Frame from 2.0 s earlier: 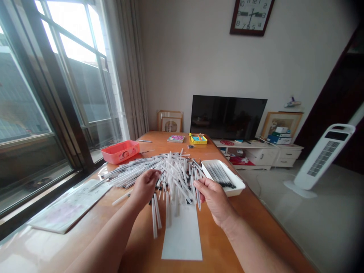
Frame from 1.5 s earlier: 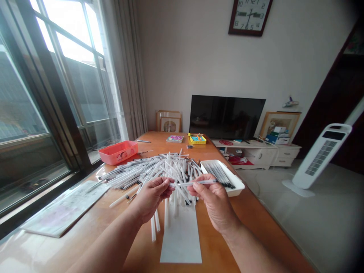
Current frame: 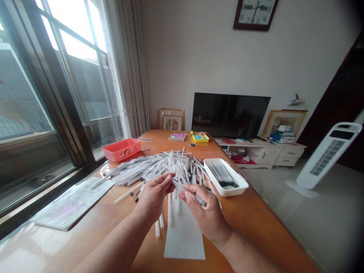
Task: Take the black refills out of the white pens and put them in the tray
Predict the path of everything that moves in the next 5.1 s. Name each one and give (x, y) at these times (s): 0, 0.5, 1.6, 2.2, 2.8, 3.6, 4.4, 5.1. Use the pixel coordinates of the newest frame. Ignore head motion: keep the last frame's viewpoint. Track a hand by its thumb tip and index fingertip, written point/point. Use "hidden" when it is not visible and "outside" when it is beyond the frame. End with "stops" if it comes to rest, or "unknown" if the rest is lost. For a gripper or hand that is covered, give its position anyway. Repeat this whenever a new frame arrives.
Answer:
white pen with black end: (189, 193) (189, 193) (179, 178) (214, 157) (229, 170) hidden hidden hidden
translucent white pen barrel: (215, 194) (215, 194) (215, 194) (215, 194) (215, 194) (215, 194) (211, 173) (196, 182)
left hand: (174, 176)/(175, 175) (174, 176)/(175, 175) (163, 170)/(163, 166) (162, 168)/(160, 165) (163, 169)/(161, 168) (146, 168)/(145, 167) (152, 179)/(152, 179) (162, 173)/(161, 172)
right hand: (187, 195)/(182, 189) (185, 196)/(181, 189) (195, 182)/(192, 187) (229, 168)/(226, 169) (241, 175)/(239, 177) (236, 176)/(233, 175) (214, 176)/(210, 175) (198, 186)/(193, 180)

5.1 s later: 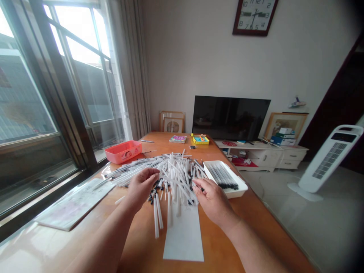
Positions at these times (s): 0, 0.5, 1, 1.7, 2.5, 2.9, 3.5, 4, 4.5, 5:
translucent white pen barrel: (195, 184) (183, 191) (187, 189) (187, 188) (188, 187) (188, 187) (188, 187) (188, 186) (192, 183) (190, 185)
left hand: (162, 175)/(161, 173) (169, 179)/(170, 175) (163, 197)/(162, 198) (164, 193)/(160, 197) (163, 191)/(160, 197) (168, 190)/(164, 194) (166, 191)/(164, 197) (163, 192)/(161, 196) (149, 184)/(149, 185) (142, 183)/(143, 184)
right hand: (197, 188)/(192, 182) (191, 196)/(188, 197) (194, 193)/(192, 195) (194, 193)/(192, 194) (195, 192)/(193, 193) (195, 192)/(192, 193) (196, 192)/(194, 193) (196, 192)/(194, 193) (200, 187)/(197, 188) (197, 190)/(194, 191)

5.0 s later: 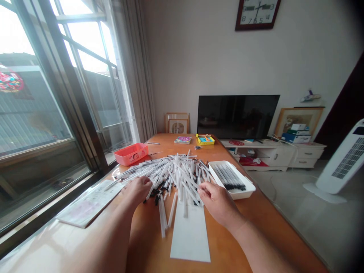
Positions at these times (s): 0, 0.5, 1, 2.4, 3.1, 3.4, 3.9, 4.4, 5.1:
thin black pen refill: hidden hidden hidden hidden hidden (154, 181) (168, 177) (168, 182) (171, 190)
left hand: (149, 184)/(150, 185) (153, 187)/(151, 189) (144, 184)/(144, 183) (157, 192)/(156, 192) (156, 192)/(156, 195) (159, 189)/(158, 189) (165, 180)/(164, 181) (163, 183)/(163, 184) (163, 189)/(164, 189)
right hand: (202, 191)/(199, 192) (200, 193)/(197, 194) (200, 192)/(196, 193) (198, 192)/(196, 195) (199, 192)/(196, 193) (199, 192)/(197, 193) (206, 188)/(202, 187) (206, 187)/(201, 184) (202, 193)/(198, 192)

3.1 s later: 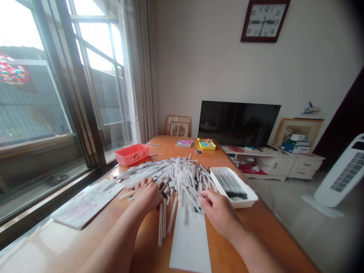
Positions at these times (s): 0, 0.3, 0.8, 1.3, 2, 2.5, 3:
translucent white pen barrel: (197, 193) (197, 193) (201, 191) (201, 191) (198, 198) (193, 203) (188, 204)
thin black pen refill: hidden (156, 184) (171, 181) (171, 186) (174, 195) (182, 200) (183, 202)
left hand: (157, 196)/(157, 198) (160, 192)/(160, 193) (168, 184)/(167, 184) (167, 186)/(166, 187) (165, 193)/(166, 193) (175, 194)/(176, 194) (169, 174)/(179, 172)
right hand: (202, 198)/(199, 199) (203, 198)/(200, 199) (209, 195)/(205, 193) (209, 194)/(205, 190) (205, 200)/(201, 198) (198, 205)/(194, 204) (193, 209)/(189, 208)

